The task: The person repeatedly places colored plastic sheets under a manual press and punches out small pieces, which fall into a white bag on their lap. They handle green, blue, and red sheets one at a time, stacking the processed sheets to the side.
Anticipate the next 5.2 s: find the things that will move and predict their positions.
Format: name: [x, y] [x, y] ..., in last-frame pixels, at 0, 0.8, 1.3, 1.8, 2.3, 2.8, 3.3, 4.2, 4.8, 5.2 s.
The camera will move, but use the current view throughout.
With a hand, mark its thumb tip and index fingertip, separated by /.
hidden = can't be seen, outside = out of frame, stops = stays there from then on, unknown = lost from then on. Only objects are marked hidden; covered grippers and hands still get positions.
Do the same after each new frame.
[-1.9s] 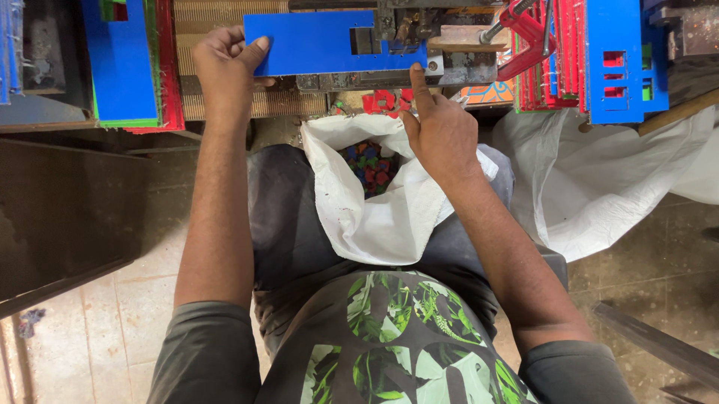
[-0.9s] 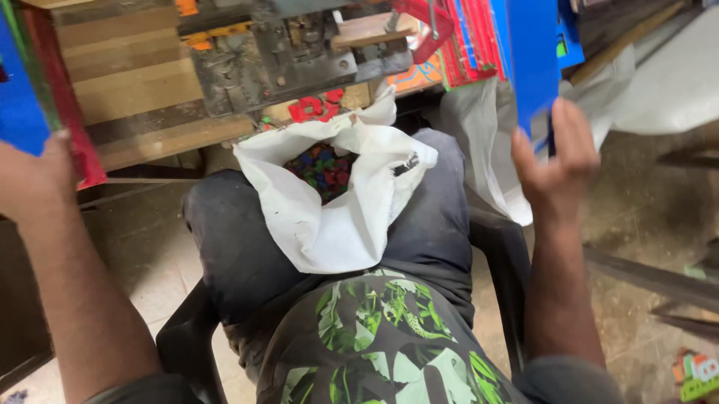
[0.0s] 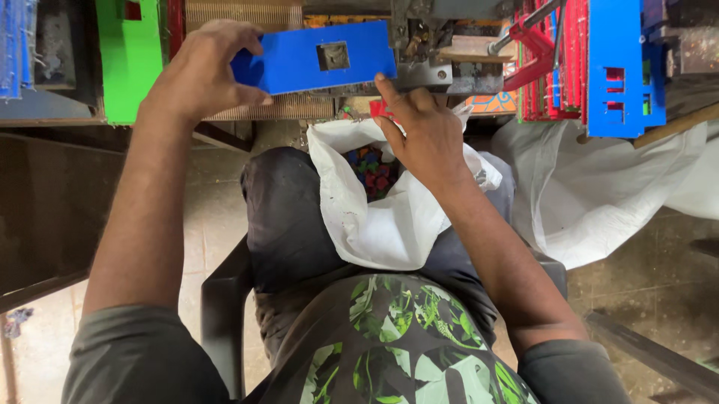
blue plastic sheet: [312, 58] [325, 51] [329, 47] [360, 45] [357, 40] [357, 41] [357, 41] [353, 41] [368, 156] [625, 103]
green plastic sheet: [130, 56] [130, 56] [130, 56] [130, 56] [130, 56] [130, 56] [130, 56] [130, 56] [130, 56] [127, 39]
left hand: [264, 102]/[256, 47] [271, 87]/[272, 38] [277, 87]/[278, 42] [309, 82]/[305, 50] [316, 81]/[279, 20] [318, 81]/[281, 14] [318, 81]/[286, 6] [322, 92]/[303, 14] [333, 193]/[336, 126] [162, 99]/[106, 68]
right hand: [379, 121]/[380, 78] [382, 126]/[391, 73] [385, 127]/[396, 74] [412, 121]/[431, 68] [413, 121]/[432, 67] [413, 122]/[433, 66] [412, 124]/[433, 66] [411, 122]/[430, 66] [399, 207]/[395, 148] [560, 177]/[612, 143]

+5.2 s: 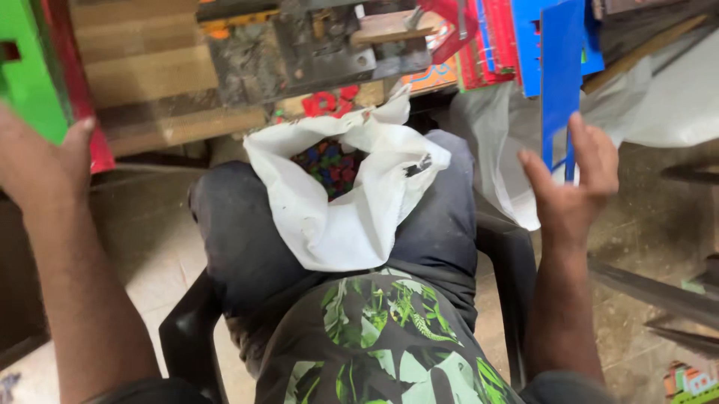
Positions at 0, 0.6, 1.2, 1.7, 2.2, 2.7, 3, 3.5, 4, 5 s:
blue plastic sheet: [561, 81] [559, 43] stops
green plastic sheet: [25, 73] [137, 102] [228, 63] [233, 57] [237, 52] [275, 51] stops
left hand: [91, 128]/[18, 104] [147, 175]/[85, 130] [201, 107]/[193, 54] [198, 101]/[187, 41] [213, 86]/[167, 66] [249, 85]/[202, 65] [251, 85]/[205, 64] [251, 86]/[205, 64] [251, 84]/[204, 67] [216, 64]/[205, 57]
right hand: [511, 161]/[555, 122] [476, 111]/[503, 91] [333, 120]/[327, 80] [334, 120]/[331, 72] [339, 114]/[341, 65] [362, 112]/[373, 61] stops

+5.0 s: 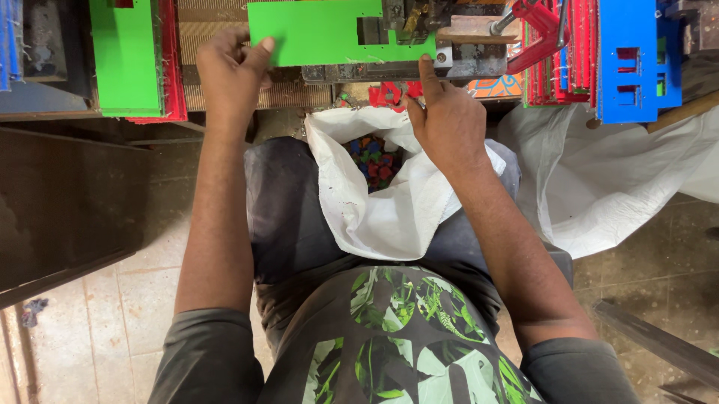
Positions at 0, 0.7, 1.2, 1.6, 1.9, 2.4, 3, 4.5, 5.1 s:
green plastic sheet: [339, 33] [338, 138] [655, 84] [634, 38] [629, 49] stops
green plastic sheet: [125, 50] [125, 50] [151, 34] [191, 63] [302, 78] [294, 38] [299, 33] [339, 32] [339, 34]
left hand: [276, 43]/[265, 35] [263, 117]/[272, 114] [162, 100]/[122, 86] [177, 151]/[119, 112] [239, 146]/[217, 92] [241, 79]/[239, 23] [247, 74]/[213, 23] [294, 69]/[262, 20] [296, 69]/[262, 19]
right hand: [409, 104]/[428, 57] [382, 193]/[387, 121] [607, 144]/[647, 127] [602, 75]/[664, 51] [424, 134]/[438, 102] [377, 106]/[379, 65] [379, 106]/[385, 60] [411, 108]/[429, 57] [409, 109]/[428, 58]

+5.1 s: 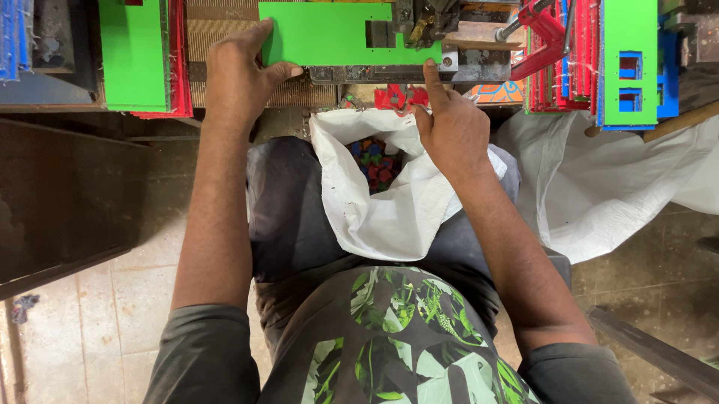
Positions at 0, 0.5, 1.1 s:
left hand: [300, 69]/[267, 19] [281, 44]/[260, 11] [275, 35]/[276, 29]

